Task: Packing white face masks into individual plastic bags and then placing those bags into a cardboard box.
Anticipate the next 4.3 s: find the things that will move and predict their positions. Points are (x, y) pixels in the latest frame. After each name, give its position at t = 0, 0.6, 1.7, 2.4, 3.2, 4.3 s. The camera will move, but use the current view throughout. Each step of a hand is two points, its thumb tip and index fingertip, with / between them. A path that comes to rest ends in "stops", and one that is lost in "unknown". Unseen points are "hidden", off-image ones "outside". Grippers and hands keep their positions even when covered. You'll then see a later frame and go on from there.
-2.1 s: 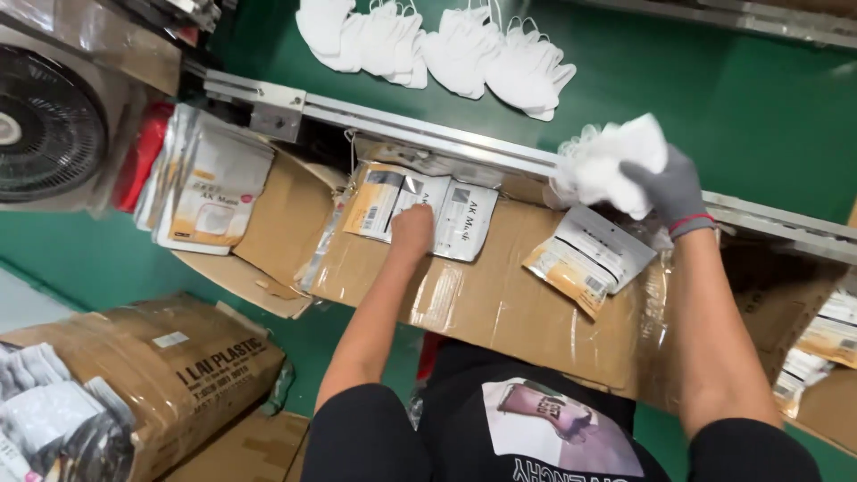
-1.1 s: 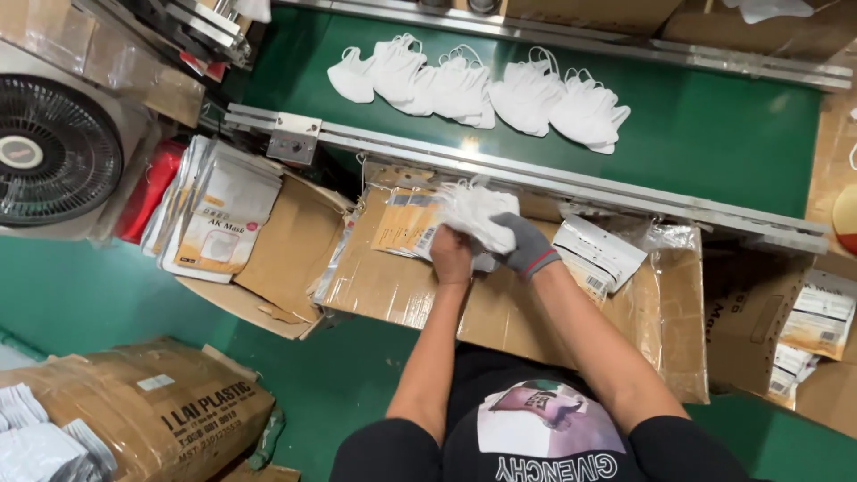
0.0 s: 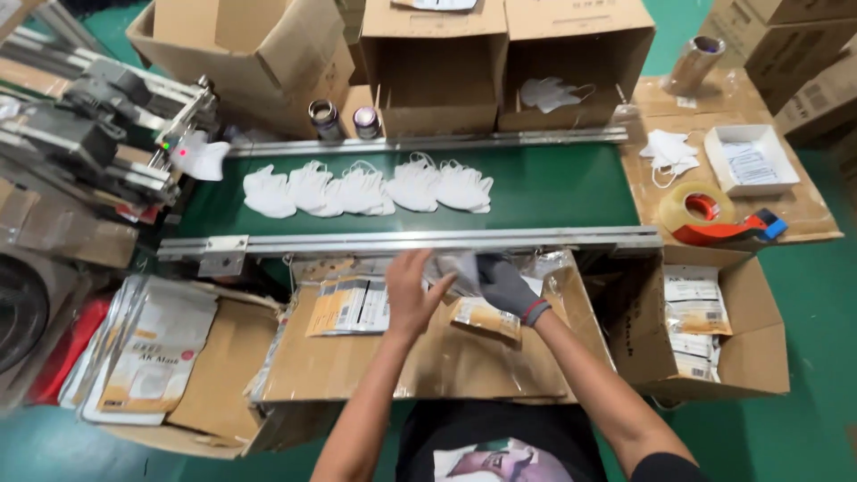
AK Mask plastic bag: (455, 273) (476, 303) (521, 330) (508, 335) stops
stack of white face masks: (435, 187) (435, 187) (435, 187) (445, 151) (474, 128) (411, 143)
left hand: (447, 280)/(443, 279) (458, 270)/(453, 275) (471, 299)/(478, 299) (422, 216)/(418, 218) (384, 203)/(370, 205) (423, 221)/(397, 180)
right hand: (475, 282)/(466, 268) (473, 282)/(473, 278) (539, 319)/(545, 312) (461, 195)/(472, 190) (506, 195)/(509, 183) (435, 211)/(434, 182)

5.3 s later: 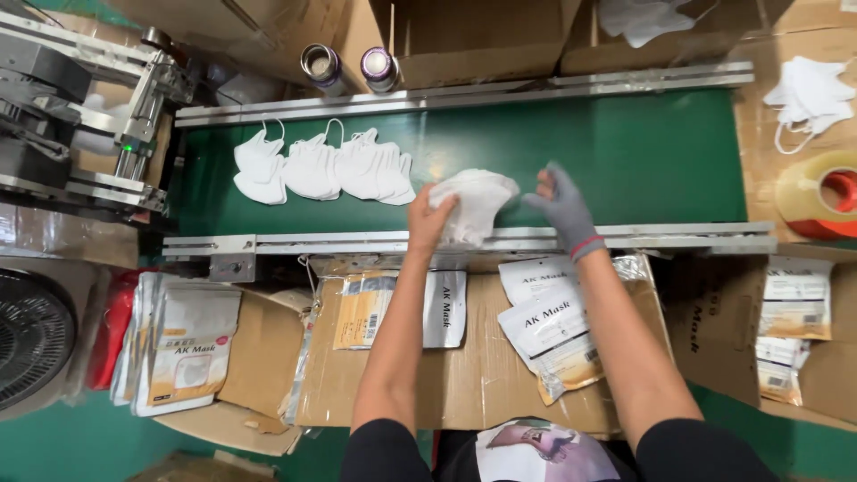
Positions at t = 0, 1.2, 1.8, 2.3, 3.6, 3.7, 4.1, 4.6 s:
stack of white face masks: (474, 204) (628, 209) (522, 298) (529, 294) hidden hidden hidden hidden
AK Mask plastic bag: (386, 311) (384, 305) (398, 290) (388, 291) (487, 232) (505, 223) (491, 316) (515, 338)
left hand: (465, 202)/(458, 192) (402, 309)/(404, 310) (431, 276)/(431, 274) (421, 283)/(417, 279) (484, 294)/(488, 276) (501, 296)/(519, 286) (506, 330)/(505, 317) (515, 315)/(506, 310)
right hand: (522, 202)/(537, 167) (512, 308)/(520, 273) (526, 312)/(540, 284) (534, 307)/(546, 282) (516, 261)/(515, 246) (521, 246)/(523, 229) (522, 301)/(518, 286) (520, 311)/(529, 307)

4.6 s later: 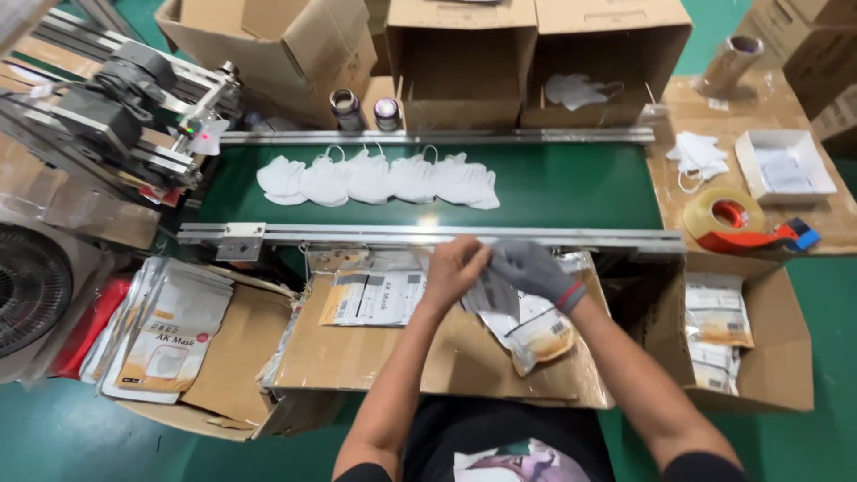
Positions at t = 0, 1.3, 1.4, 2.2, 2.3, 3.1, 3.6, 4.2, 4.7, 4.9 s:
AK Mask plastic bag: (487, 284) (514, 289) stops
stack of white face masks: (422, 181) (422, 181) (422, 181) (469, 112) (466, 106) (422, 154) (425, 129) (444, 153) (458, 153) (426, 185)
AK Mask plastic bag: (371, 299) (371, 299) (371, 299) (371, 299) (371, 299) (371, 299) (371, 299) (371, 299) (369, 296) (363, 315)
left hand: (486, 248)/(481, 250) (426, 253)/(428, 248) (418, 225)/(418, 218) (461, 199)/(459, 194) (469, 196)/(459, 184) (429, 217)/(415, 200) (433, 218)/(405, 176) (453, 223)/(442, 193) (391, 308)/(387, 311) (394, 315)/(392, 315)
right hand: (491, 259)/(497, 262) (567, 208)/(586, 220) (543, 194)/(568, 209) (483, 188)/(488, 173) (488, 186)/(492, 177) (441, 220)/(437, 203) (447, 209)/(450, 178) (451, 228)/(457, 191) (460, 224)/(468, 214) (447, 238)/(452, 227)

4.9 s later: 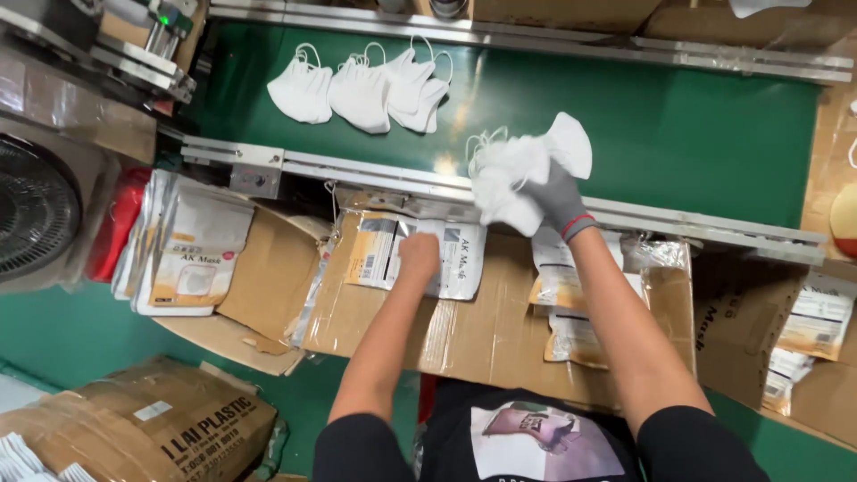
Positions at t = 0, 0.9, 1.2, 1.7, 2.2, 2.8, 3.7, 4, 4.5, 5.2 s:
stack of white face masks: (509, 181) (470, 242) (505, 295) hidden hidden hidden hidden hidden hidden hidden
AK Mask plastic bag: (398, 253) (421, 240) (459, 239) (503, 177) (505, 265) (505, 270) (594, 316) stops
single white face mask: (569, 143) (569, 143) (569, 143) (569, 143) (569, 143) (569, 143) (724, 156) (697, 161) hidden hidden
stack of white face masks: (386, 91) (386, 91) (386, 91) (386, 91) (386, 91) (386, 91) (386, 91) (386, 91) (553, 97) (631, 104)
left hand: (432, 250)/(430, 249) (440, 241)/(439, 238) (495, 231)/(492, 227) (514, 238)/(530, 224) (501, 232)/(500, 223) (499, 225)/(496, 230) (553, 277)/(550, 284) (532, 284)/(525, 276) (524, 131)/(515, 127) (498, 109)/(475, 93)
right hand: (513, 186)/(520, 164) (483, 235)/(486, 228) (493, 247)/(507, 229) (522, 204)/(518, 196) (540, 255)/(541, 247) (521, 279)/(521, 269) (730, 201)/(741, 196) (706, 149)/(709, 162) (566, 117)/(603, 106) (623, 120)/(629, 106)

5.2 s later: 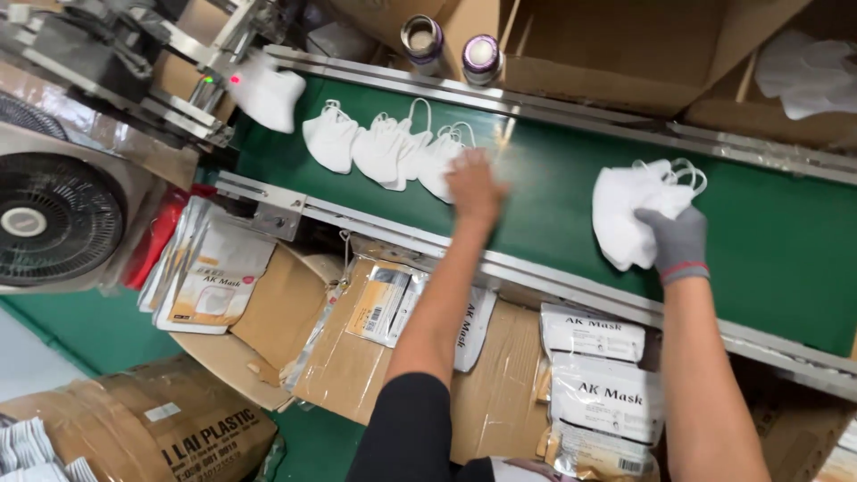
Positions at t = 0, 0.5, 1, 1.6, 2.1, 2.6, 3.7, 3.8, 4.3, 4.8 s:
stack of white face masks: (636, 212) (607, 187) (500, 179) (484, 212) (630, 173) (531, 283) (654, 186) (641, 186) (617, 210) (689, 208)
AK Mask plastic bag: (404, 311) (404, 311) (404, 311) (404, 311) (410, 308) (427, 297) (412, 288) (412, 288) (412, 288) (424, 305)
left hand: (512, 183)/(491, 166) (487, 173)/(459, 147) (492, 197)/(478, 167) (487, 235)/(453, 176) (439, 296)/(436, 295) (465, 295)/(465, 294) (617, 209)/(615, 187) (606, 207)/(601, 189) (577, 211)/(581, 182) (463, 283)/(457, 273)
right hand: (637, 210)/(646, 195) (613, 189)/(627, 166) (535, 179)/(543, 139) (504, 225)/(514, 187) (604, 195)/(588, 166) (544, 282)/(558, 254) (773, 97)/(782, 83) (776, 94)/(778, 84) (669, 208)/(662, 199) (605, 236)/(627, 211)

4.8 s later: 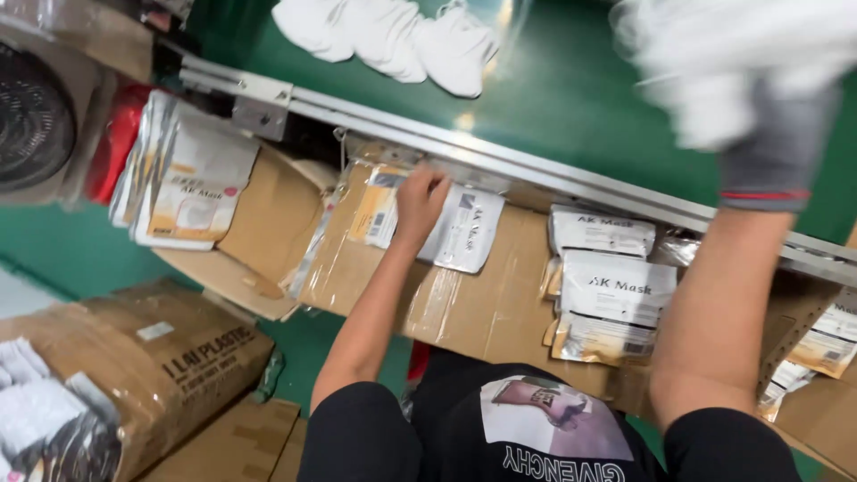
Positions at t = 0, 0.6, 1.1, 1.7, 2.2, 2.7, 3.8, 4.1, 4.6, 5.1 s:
stack of white face masks: (730, 60) (522, 190) (514, 203) (470, 185) (494, 197) (499, 211) (497, 268) (495, 275) (501, 272) (543, 278)
AK Mask plastic bag: (408, 217) (409, 203) (405, 204) (408, 200) (452, 198) (477, 228) (475, 274) (473, 275) (457, 246) (481, 249)
left hand: (453, 186)/(446, 176) (435, 206)/(432, 205) (442, 192)/(440, 192) (441, 211)/(437, 209) (476, 228)/(478, 216) (490, 233)/(490, 222) (491, 259)/(495, 245) (482, 260)/(486, 249) (497, 267)/(489, 253) (525, 279)/(529, 267)
right hand: (608, 125)/(634, 96) (530, 199)/(536, 176) (522, 212)/(530, 189) (497, 211)/(490, 186) (500, 242)/(492, 213) (511, 241)/(500, 214) (519, 272)/(506, 275) (512, 281)/(500, 281) (518, 277)/(517, 268) (565, 284)/(554, 274)

